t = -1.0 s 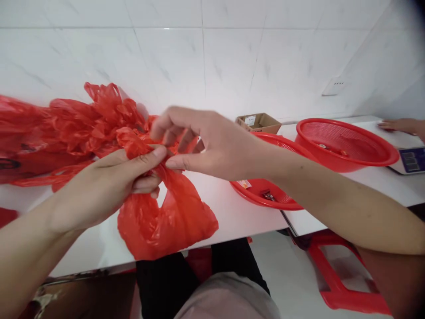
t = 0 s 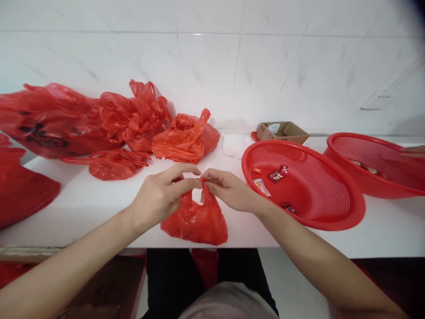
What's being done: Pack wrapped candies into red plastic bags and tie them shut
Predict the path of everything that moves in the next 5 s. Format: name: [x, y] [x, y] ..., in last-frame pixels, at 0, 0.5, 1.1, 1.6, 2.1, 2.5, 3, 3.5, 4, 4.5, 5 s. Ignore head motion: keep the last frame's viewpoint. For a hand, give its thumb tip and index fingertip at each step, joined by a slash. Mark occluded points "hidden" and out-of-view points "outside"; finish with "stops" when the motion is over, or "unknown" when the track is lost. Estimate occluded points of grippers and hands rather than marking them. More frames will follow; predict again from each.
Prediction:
red plastic bag of candies: [196, 218] [192, 216] [192, 217] [194, 210] [193, 211] [194, 211] [200, 205] [200, 202] [187, 202] [190, 206] [124, 204]
left hand: [180, 186]/[200, 188] [146, 187]/[149, 198] [184, 174]/[189, 181] [173, 178]/[180, 181] [166, 204]/[161, 214] [174, 191]/[174, 197] [193, 180]/[189, 187] [188, 179]/[185, 184] [162, 180]/[162, 183] [182, 192]/[188, 176] [123, 193]/[126, 189]
right hand: [206, 183]/[200, 188] [233, 214]/[232, 220] [209, 211]/[208, 207] [220, 203]/[221, 199] [219, 200]/[220, 204] [214, 195]/[215, 195] [216, 196]/[217, 193] [217, 192]/[218, 192] [217, 194]/[228, 204] [220, 190]/[228, 199] [221, 191]/[223, 197]

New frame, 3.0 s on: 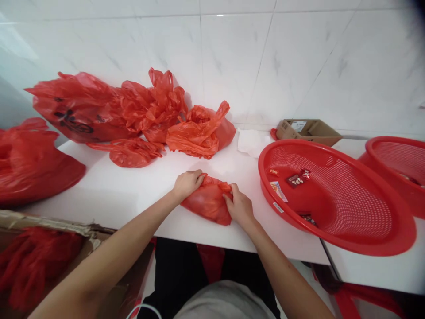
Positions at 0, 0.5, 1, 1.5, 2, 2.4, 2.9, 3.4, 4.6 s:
red plastic bag of candies: [209, 200] [209, 198] [196, 196] [199, 200] [137, 191] [126, 173] [121, 171] stops
thin red plastic bag: [193, 139] [193, 139] [193, 139] [193, 139] [193, 139] [193, 139] [195, 138] [199, 132] [203, 208]
left hand: [204, 175]/[200, 181] [199, 173]/[196, 178] [173, 171]/[173, 175] [192, 187]/[199, 170] [136, 181]/[139, 177] [138, 159]/[140, 156] [195, 176]/[198, 170] [197, 154]/[201, 152] unknown
right hand: [227, 194]/[227, 191] [228, 190]/[229, 189] [227, 192]/[239, 204] [232, 189]/[239, 199] [232, 190]/[233, 195] [230, 181]/[224, 184] [220, 134]/[215, 131] [239, 150]/[235, 158] [214, 205]/[213, 197]

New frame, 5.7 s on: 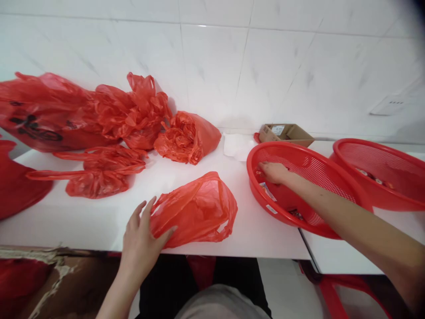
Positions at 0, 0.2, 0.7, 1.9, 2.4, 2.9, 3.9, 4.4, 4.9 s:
thin red plastic bag: [196, 211] [202, 212] [217, 222] [216, 226] [213, 227] [212, 229] [212, 228] [206, 236] [206, 241]
small orange wrapped candy: [253, 159] [251, 148] [221, 217] [221, 217] [221, 217] [221, 217] [221, 217] hidden hidden
dark red wrapped candy: [275, 182] [275, 182] [275, 182] [275, 182] [279, 178] [282, 168] [212, 222] stops
red and white wrapped candy: [284, 175] [284, 175] [284, 175] [284, 175] hidden hidden [282, 176] [204, 223] [204, 223]
dark brown wrapped candy: [295, 213] [295, 213] [295, 213] [295, 213] [286, 193] [279, 179] [203, 224] stops
left hand: [171, 223]/[153, 199] [181, 218]/[178, 213] [187, 208]/[197, 207] [183, 221]/[181, 215] [185, 222]/[182, 214] [180, 223]/[176, 217] [172, 222]/[175, 210] [176, 238]/[180, 228] [159, 249]/[165, 236]
right hand: [261, 172]/[260, 169] [252, 156]/[253, 153] [260, 169]/[255, 166] [283, 199]/[275, 189] [289, 185]/[277, 173] [275, 173]/[273, 169] [281, 181]/[285, 180] [239, 226]/[223, 215] [293, 300]/[261, 258]

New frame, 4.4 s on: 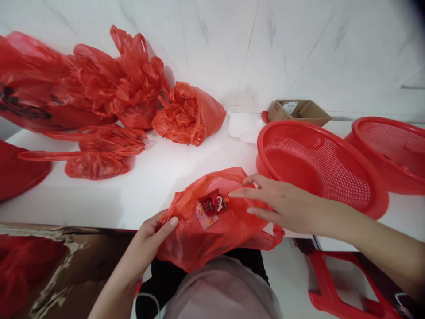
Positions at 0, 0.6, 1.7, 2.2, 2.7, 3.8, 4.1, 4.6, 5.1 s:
thin red plastic bag: [211, 217] [212, 222] [232, 199] [278, 165] hidden [198, 183] [202, 179] [200, 173] [196, 187]
red plastic colander with sticker: [321, 170] [321, 170] [321, 170] [382, 185] [410, 153] stops
red plastic colander: [392, 152] [392, 152] hidden outside [310, 181] [343, 168] stops
left hand: [181, 220]/[184, 209] [164, 230]/[169, 217] [236, 195]/[233, 193] [294, 172]/[298, 168] unknown
right hand: [248, 209]/[230, 198] [302, 278]/[269, 239] unknown

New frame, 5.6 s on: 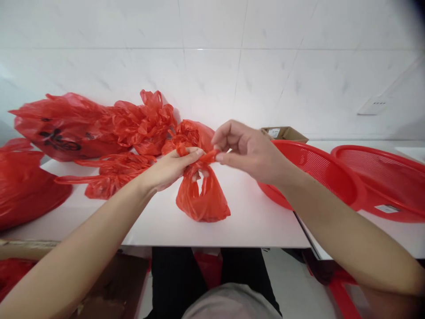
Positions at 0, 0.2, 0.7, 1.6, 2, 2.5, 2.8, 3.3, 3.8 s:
left hand: [206, 152]/[203, 166] [209, 172]/[211, 177] [197, 167]/[203, 164] [187, 182]/[186, 185] [186, 182]/[187, 182] [190, 184]/[189, 186] [191, 184]/[188, 187] [182, 188]/[183, 187] [179, 194]/[182, 188]
right hand: [216, 157]/[213, 149] [209, 152]/[202, 149] [204, 167]/[205, 175] [211, 187]/[212, 187] [216, 180]/[216, 182] [214, 178]/[216, 181] [212, 185]/[211, 186] [219, 184]/[218, 184] [221, 184]/[220, 185]

